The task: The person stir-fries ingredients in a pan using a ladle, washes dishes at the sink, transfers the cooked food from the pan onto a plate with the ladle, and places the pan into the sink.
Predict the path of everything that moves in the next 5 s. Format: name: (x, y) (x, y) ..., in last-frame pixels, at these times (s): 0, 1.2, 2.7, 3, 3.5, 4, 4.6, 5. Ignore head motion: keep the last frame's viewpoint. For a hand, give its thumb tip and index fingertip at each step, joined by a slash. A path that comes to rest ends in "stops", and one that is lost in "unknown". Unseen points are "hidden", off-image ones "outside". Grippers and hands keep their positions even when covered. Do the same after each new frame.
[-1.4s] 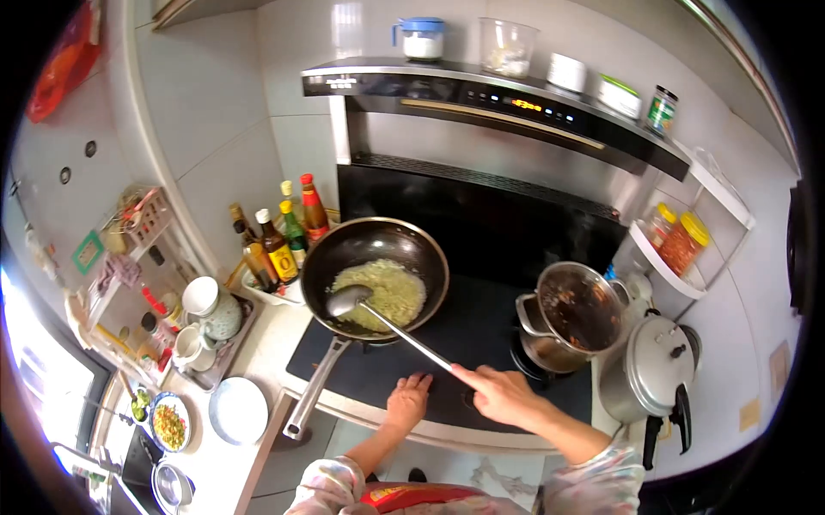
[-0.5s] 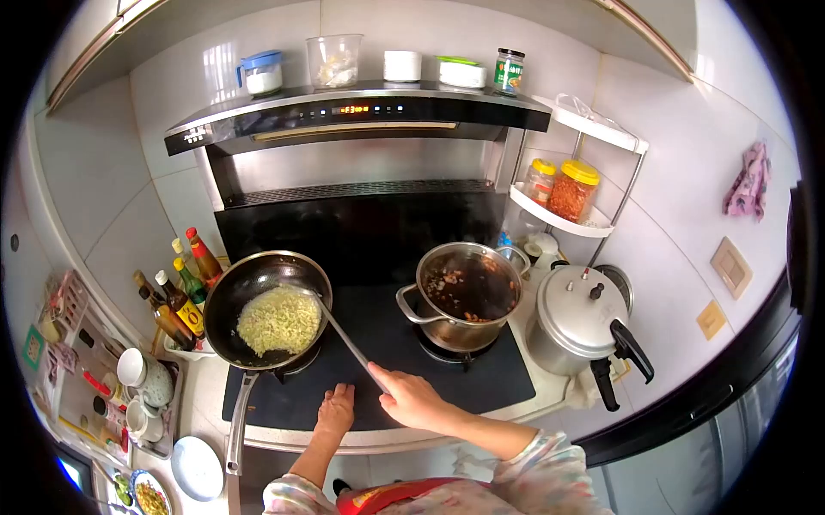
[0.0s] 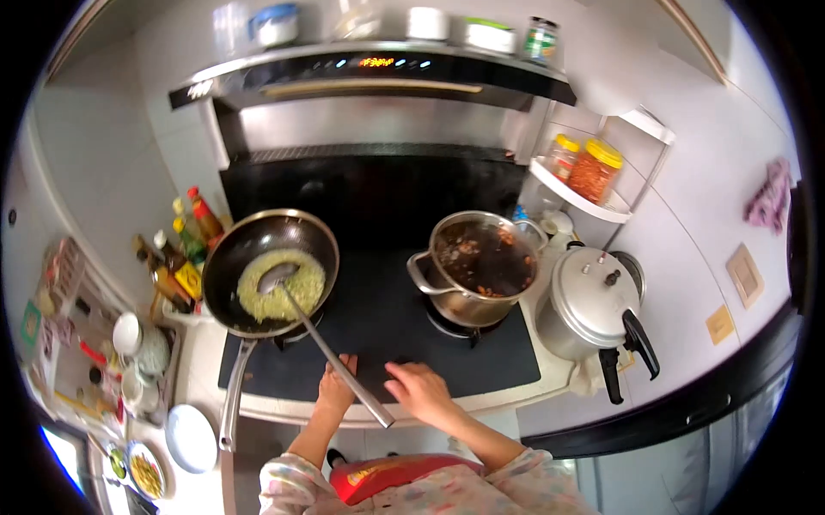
black stove knob: hidden (388, 377) (405, 366) (404, 366) (404, 367) (404, 366) (399, 369) (395, 370)
left hand: (352, 373)/(354, 358) outside (281, 445)/(279, 434) (270, 444)/(270, 433) (270, 438)/(271, 430) (274, 443)/(275, 435) (262, 438)/(266, 432) (221, 419)/(241, 415)
right hand: (390, 384)/(391, 364) (396, 370)/(391, 359) (390, 373)/(394, 359) (391, 372)/(396, 358) (391, 371)/(395, 358) (394, 373)/(394, 360) (395, 374)/(391, 361) (363, 365)/(366, 349)

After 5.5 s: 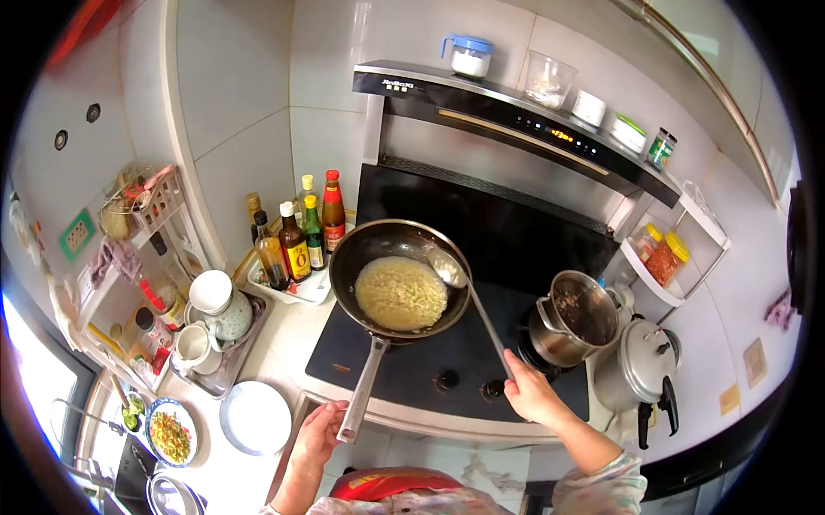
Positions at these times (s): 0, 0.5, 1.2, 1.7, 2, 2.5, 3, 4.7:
long steel ladle: (480, 309) (448, 299) (406, 326) (431, 334) (442, 337) hidden hidden hidden
empty pale blue plate: (255, 417) (255, 417) (255, 417) (260, 427) (246, 457) (237, 460) stops
left hand: (329, 406)/(345, 405) (314, 413)/(326, 413) (283, 448)/(290, 448) (260, 458)/(250, 451) (253, 489)/(243, 481) outside unknown
right hand: (507, 384)/(507, 351) (469, 370)/(470, 339) (503, 392)/(482, 362) (504, 409)/(496, 372) (477, 369)/(469, 341) (362, 501)/(339, 504) unknown

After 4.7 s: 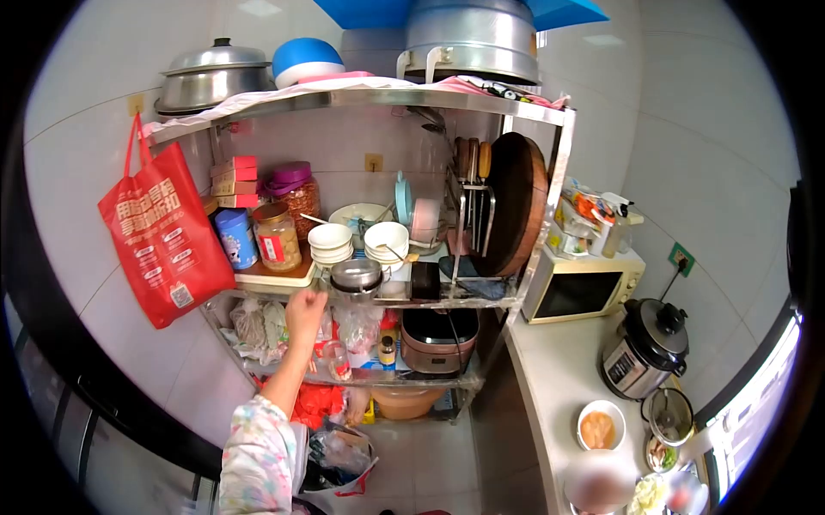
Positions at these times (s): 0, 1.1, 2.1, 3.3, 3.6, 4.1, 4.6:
small white bowl: (330, 236) (335, 231) outside hidden hidden hidden hidden
left hand: (325, 288)/(317, 292) (328, 238)/(326, 239) outside/(574, 512) unknown
right hand: (476, 511)/(475, 506) (407, 277)/(401, 266) outside unknown

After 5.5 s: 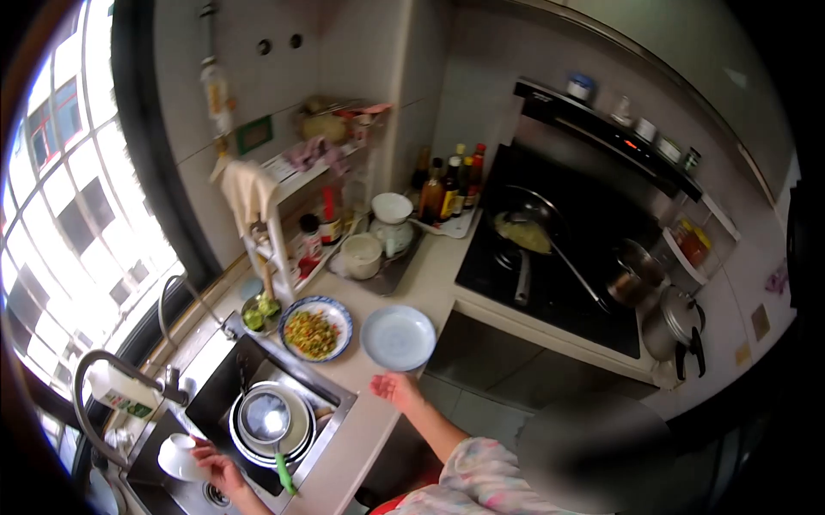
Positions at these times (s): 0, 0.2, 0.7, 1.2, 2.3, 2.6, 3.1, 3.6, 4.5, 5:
long steel ladle: (567, 264) (567, 264) (556, 238) (574, 242) (574, 226) (580, 215) (586, 229) (579, 231) (571, 212) (576, 224)
small white bowl: (182, 457) (194, 461) (387, 314) (444, 276) (504, 214) (525, 210) (528, 209) (491, 209) (513, 213) (519, 212)
left hand: (195, 455)/(191, 435) (208, 447)/(206, 428) (392, 323)/(396, 313) (443, 287)/(446, 286) (503, 219)/(493, 213) (524, 211)/(517, 212) (525, 214)/(520, 209) (488, 217)/(483, 208) (508, 217)/(503, 215) (515, 218)/(511, 211)
right hand: (384, 374)/(376, 378) (412, 371)/(404, 370) (581, 296)/(581, 273) (597, 289)/(596, 276) (607, 269)/(597, 262) (615, 281)/(609, 264) (610, 308)/(608, 290) (596, 287)/(595, 268) (608, 282)/(601, 258) (600, 295)/(600, 268)

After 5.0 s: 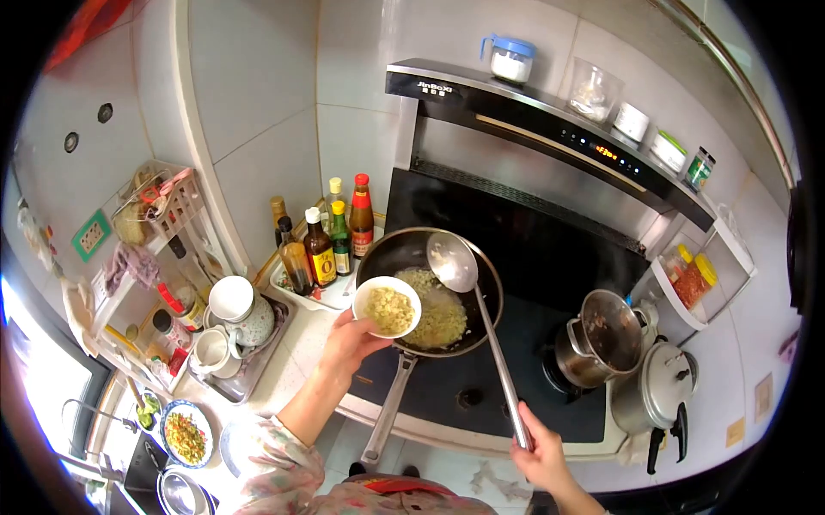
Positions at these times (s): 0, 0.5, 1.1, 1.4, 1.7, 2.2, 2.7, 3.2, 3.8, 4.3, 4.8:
long steel ladle: (489, 327) (460, 346) (460, 337) (450, 339) (478, 341) (438, 324) (494, 349) (479, 355) (475, 349) (436, 425) hidden
small white bowl: (387, 308) (348, 311) (383, 309) (385, 309) (361, 322) (300, 379) (320, 397) (355, 350) (377, 324) (261, 453) hidden
left hand: (375, 324)/(377, 305) (335, 332)/(337, 311) (373, 321)/(373, 310) (376, 327)/(381, 309) (354, 343)/(360, 320) (288, 397)/(292, 370) (304, 415)/(308, 390) (342, 365)/(345, 351) (365, 339)/(369, 322) (264, 471)/(257, 449) unknown
right hand: (512, 448)/(521, 406) (494, 426)/(494, 390) (510, 473)/(513, 420) (509, 482)/(508, 441) (495, 466)/(510, 418) (482, 400)/(479, 365) (515, 417)/(517, 380) (524, 441)/(520, 397) (526, 488)/(533, 441) (482, 414)/(474, 383) outside

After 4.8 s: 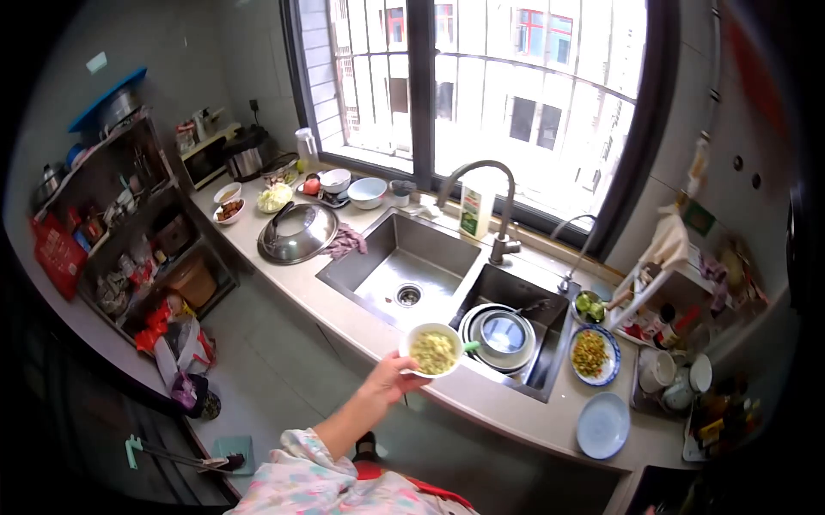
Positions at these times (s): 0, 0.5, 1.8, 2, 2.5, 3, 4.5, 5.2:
small white bowl: (432, 350) (275, 284) (203, 192) (205, 192) (206, 188) hidden hidden hidden
left hand: (400, 357)/(403, 343) (261, 292)/(267, 286) (197, 195)/(200, 194) (200, 197)/(203, 196) (202, 190)/(204, 191) (269, 256)/(269, 265) outside outside
right hand: outside/(648, 505) (294, 280)/(298, 275) (208, 188)/(215, 188) (206, 193)/(215, 193) (214, 192)/(218, 182) (259, 303)/(272, 301) outside unknown

